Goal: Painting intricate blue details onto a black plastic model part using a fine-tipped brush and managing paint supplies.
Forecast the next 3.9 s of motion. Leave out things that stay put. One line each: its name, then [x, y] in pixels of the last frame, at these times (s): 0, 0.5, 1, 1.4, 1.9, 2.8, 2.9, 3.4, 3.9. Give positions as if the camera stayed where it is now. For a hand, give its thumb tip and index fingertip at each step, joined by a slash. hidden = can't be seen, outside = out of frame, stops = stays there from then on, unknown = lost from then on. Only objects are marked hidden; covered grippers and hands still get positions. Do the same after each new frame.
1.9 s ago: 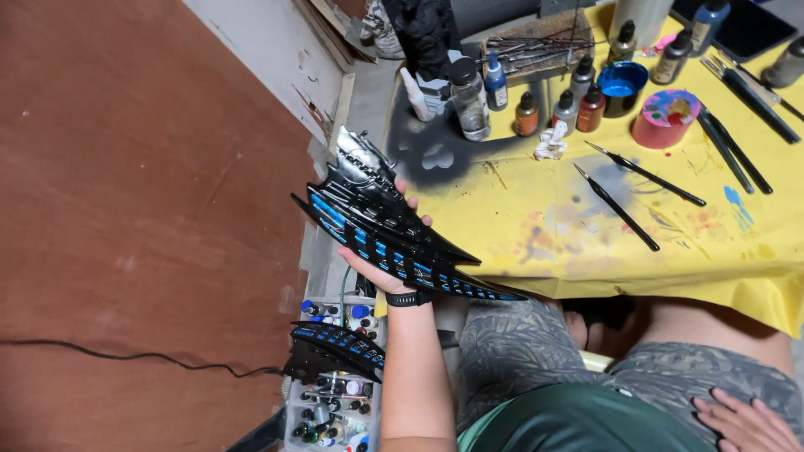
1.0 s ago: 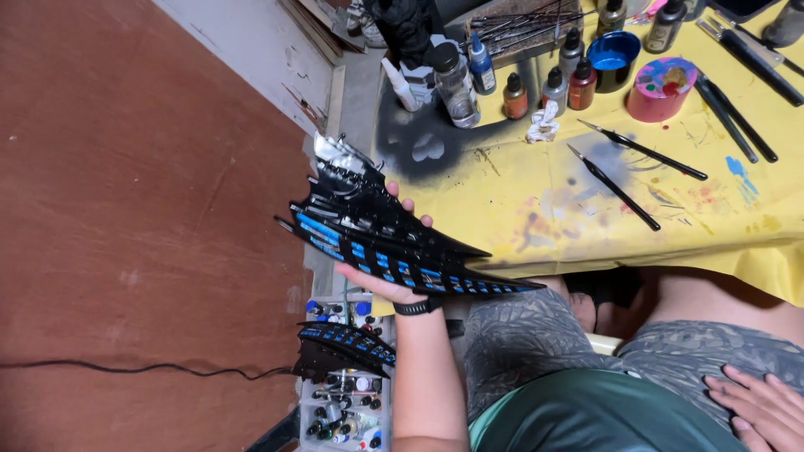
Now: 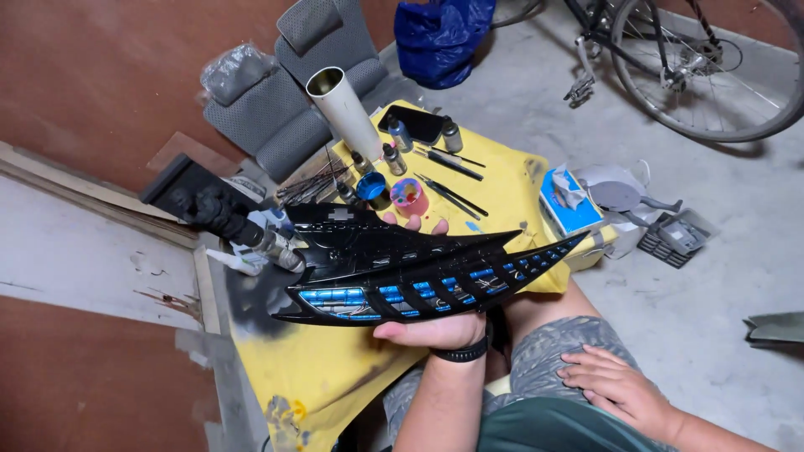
black wing-shaped model part with blue details: [402, 270] [408, 266] [398, 271] [400, 272] [434, 269] [447, 264] [446, 264] [441, 260] [433, 261]
left hand: [377, 318]/[394, 211] [373, 309]/[397, 203] [372, 306]/[402, 208] [368, 300]/[405, 206] [371, 288]/[418, 211] [387, 281]/[449, 209] [388, 281]/[450, 209] [384, 280]/[445, 209] [376, 277]/[436, 209]

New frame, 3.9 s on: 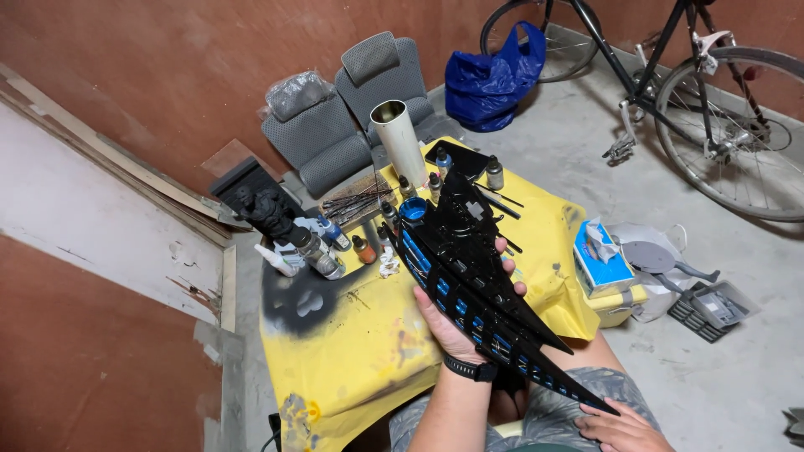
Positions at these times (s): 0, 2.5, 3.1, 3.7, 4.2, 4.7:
black wing-shaped model part with blue details: [472, 281] [443, 307] [293, 393] [295, 375] [295, 370] [301, 363]
left hand: [417, 287]/[481, 235] [408, 356]/[462, 272] [239, 422]/[265, 361] [247, 390]/[268, 343] [237, 394]/[243, 375] [243, 386]/[237, 380]

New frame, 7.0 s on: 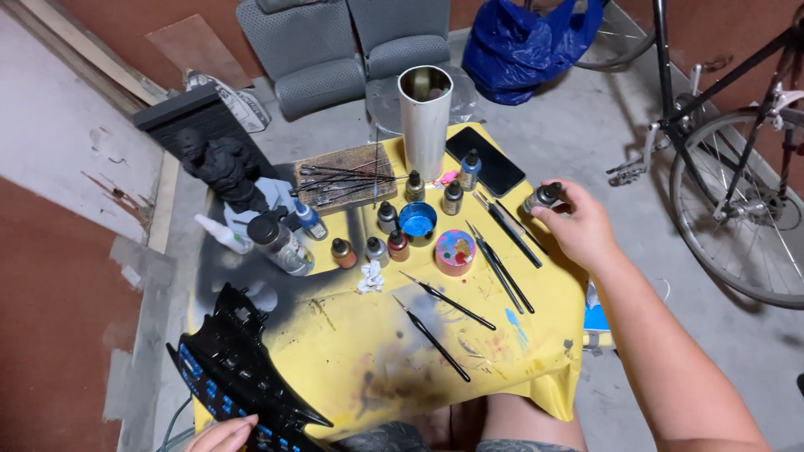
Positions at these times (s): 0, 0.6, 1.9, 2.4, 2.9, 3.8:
black wing-shaped model part with blue details: [239, 374] [237, 392] stops
gray paint dropper bottle with white label: [541, 201] [511, 198] [468, 411] [461, 442] outside outside
small black bottle cap: [553, 191] [521, 183] [469, 412] hidden hidden outside
left hand: [242, 439]/[255, 421] outside/[277, 443] outside outside outside outside
right hand: [536, 209]/[542, 187] [536, 178]/[542, 157] [483, 432]/[449, 390] unknown

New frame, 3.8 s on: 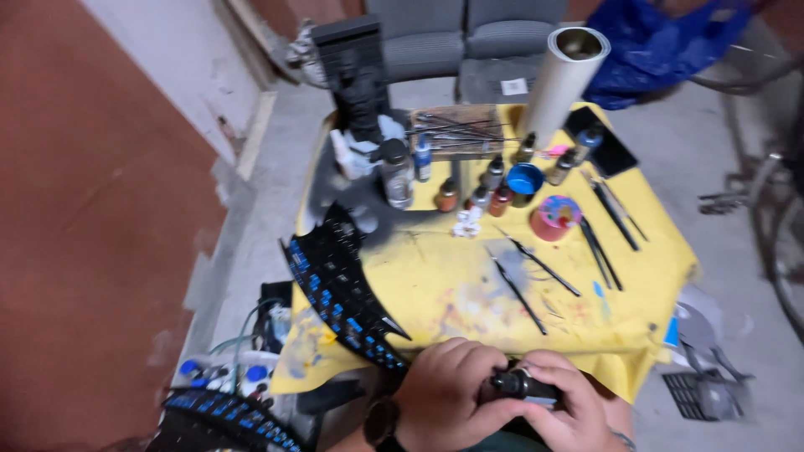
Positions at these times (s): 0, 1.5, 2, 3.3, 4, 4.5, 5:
gray paint dropper bottle with white label: [535, 389] [515, 396] [608, 339] [539, 374] [512, 386] [540, 361] [551, 343]
small black bottle cap: [502, 382] [493, 370] [632, 309] [561, 344] [530, 349] [505, 353] [512, 330]
left hand: [529, 409]/[501, 369] [502, 370]/[501, 368] [469, 355]/[474, 337] [453, 387]/[457, 370] [487, 376]/[483, 368] [523, 369]/[501, 346] [524, 341]/[516, 327]
right hand: [524, 411]/[534, 368] [516, 373]/[493, 389] [643, 343]/[617, 308] [515, 357]/[501, 374] [513, 371]/[498, 376] [524, 381]/[531, 339] [536, 359]/[544, 326]

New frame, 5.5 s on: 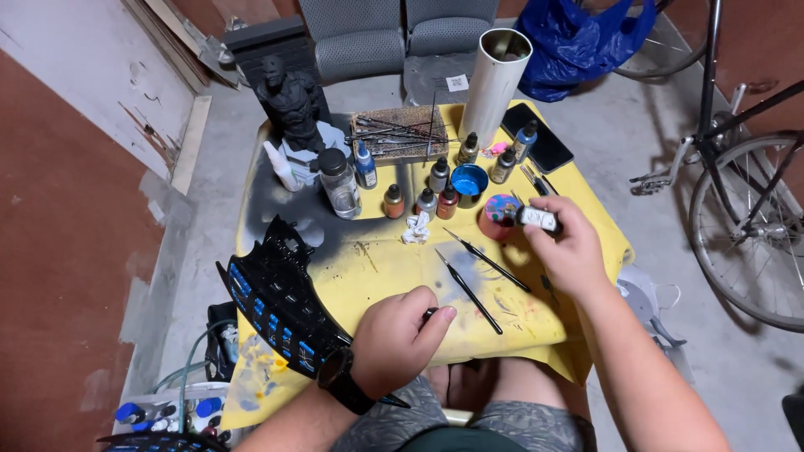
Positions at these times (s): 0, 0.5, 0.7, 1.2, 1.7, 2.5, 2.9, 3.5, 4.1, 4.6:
gray paint dropper bottle with white label: [536, 218] [524, 207] [524, 206] [523, 205] [538, 202] [516, 319] [533, 365] [530, 374] [576, 310] [577, 172]
small black bottle cap: [430, 314] [415, 322] [415, 324] [416, 320] [439, 282] [491, 309] [496, 352] [497, 364] [585, 302] [589, 159]
left hand: [448, 310]/[419, 327] [433, 320]/[403, 336] [433, 321]/[403, 339] [434, 319]/[406, 334] [442, 289]/[442, 274] [482, 299]/[478, 319] [491, 360]/[494, 345] [491, 370]/[489, 358] [482, 368]/[491, 333] [445, 429]/[449, 405]
right hand: [532, 227]/[534, 205] [520, 217]/[531, 195] [519, 216]/[531, 195] [518, 216]/[530, 197] [534, 211]/[549, 193] [519, 338]/[524, 328] [527, 381]/[518, 322] [505, 386]/[511, 331] [562, 321]/[546, 295] [568, 180]/[582, 160]

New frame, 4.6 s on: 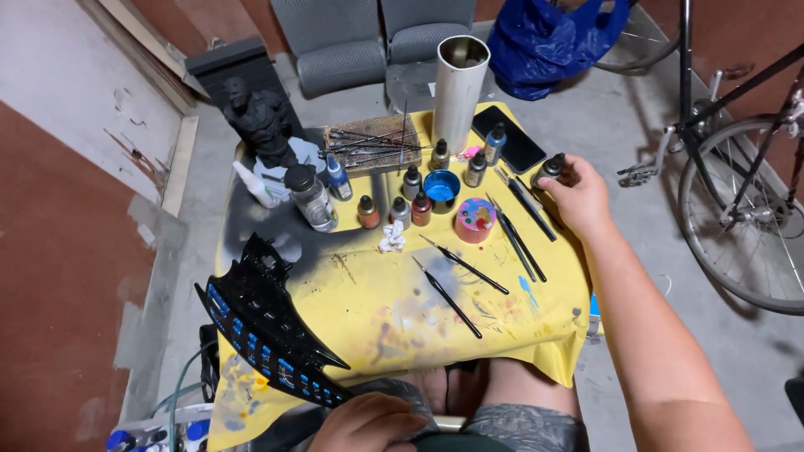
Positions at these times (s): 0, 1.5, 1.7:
black fine-tipped paintbrush: [450, 300] [442, 302] [461, 317]
left hand: [417, 444]/[423, 419] [230, 393]/[235, 382] [242, 374]/[246, 362]
right hand: [541, 181]/[554, 160] [446, 310]/[437, 294] [468, 305]/[449, 306]

